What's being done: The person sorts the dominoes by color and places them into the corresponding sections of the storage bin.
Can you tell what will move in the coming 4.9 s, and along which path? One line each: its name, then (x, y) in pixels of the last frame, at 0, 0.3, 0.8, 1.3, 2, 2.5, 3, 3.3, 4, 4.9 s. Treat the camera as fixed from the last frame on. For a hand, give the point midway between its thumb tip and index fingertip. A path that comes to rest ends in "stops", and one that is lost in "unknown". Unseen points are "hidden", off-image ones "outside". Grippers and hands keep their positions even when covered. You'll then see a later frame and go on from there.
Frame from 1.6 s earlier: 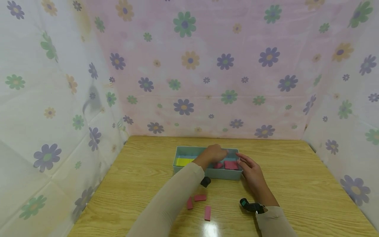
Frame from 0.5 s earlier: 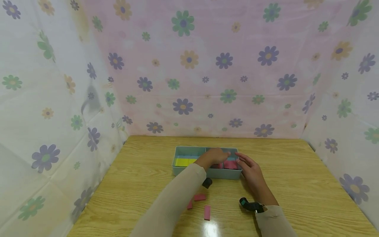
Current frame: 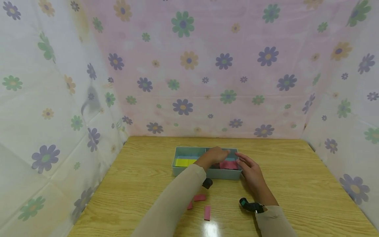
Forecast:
pink domino: (207, 213) (207, 213) (207, 213) (207, 213) (207, 213) (207, 214) (207, 213) (206, 210) (208, 202) (210, 201)
left hand: (230, 153) (230, 153) (229, 151) (227, 155) (216, 185) (213, 206) stops

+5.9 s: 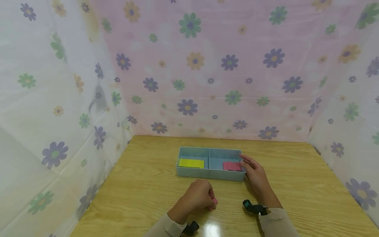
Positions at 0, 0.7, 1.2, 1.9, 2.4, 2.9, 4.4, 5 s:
pink domino: (215, 201) (217, 192) (217, 188) (219, 174) (222, 163) (222, 159) (217, 162) (219, 162)
left hand: (218, 206) (220, 195) (221, 187) (222, 173) (225, 163) stops

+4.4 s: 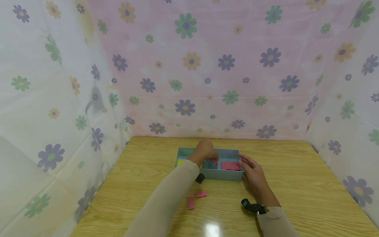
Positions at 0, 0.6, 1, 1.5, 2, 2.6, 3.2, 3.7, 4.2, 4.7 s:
left hand: (221, 160) (223, 160) (222, 159) (229, 150) (233, 148) (234, 148) (233, 150) (233, 149) (229, 143) (216, 143)

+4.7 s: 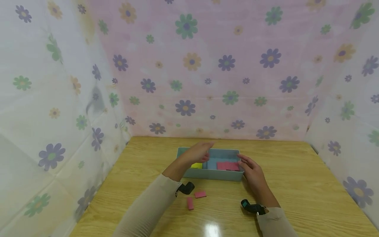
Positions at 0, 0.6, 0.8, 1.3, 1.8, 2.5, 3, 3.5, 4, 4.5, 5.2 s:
pink domino: (200, 194) (200, 194) (200, 194) (200, 194) (200, 194) (201, 195) (201, 195) (201, 193) (201, 192) (204, 189) (208, 175)
left hand: (216, 143) (210, 168) (209, 178) (208, 189) (205, 192) (204, 195) (204, 196) (205, 194) (206, 191) (209, 188) (212, 173)

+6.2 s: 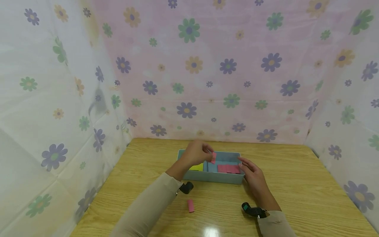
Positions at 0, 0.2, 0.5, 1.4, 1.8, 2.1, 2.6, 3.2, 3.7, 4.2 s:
pink domino: (213, 157) (215, 157) (218, 157) (217, 159) (217, 163) (217, 163) (215, 164) (215, 167) stops
left hand: (218, 156) (220, 155) (223, 156) (222, 157) (222, 160) (222, 161) (222, 162) (222, 162) (225, 156) (236, 155)

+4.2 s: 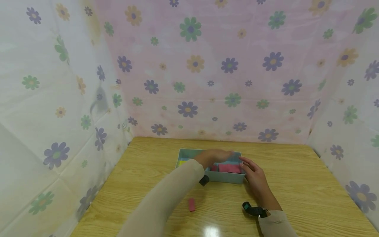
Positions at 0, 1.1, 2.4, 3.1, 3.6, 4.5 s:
pink domino: (192, 205) (192, 205) (192, 205) (192, 206) (193, 207) (195, 195)
left hand: (237, 155) (238, 158) (213, 160) (197, 201) (198, 204) (198, 194)

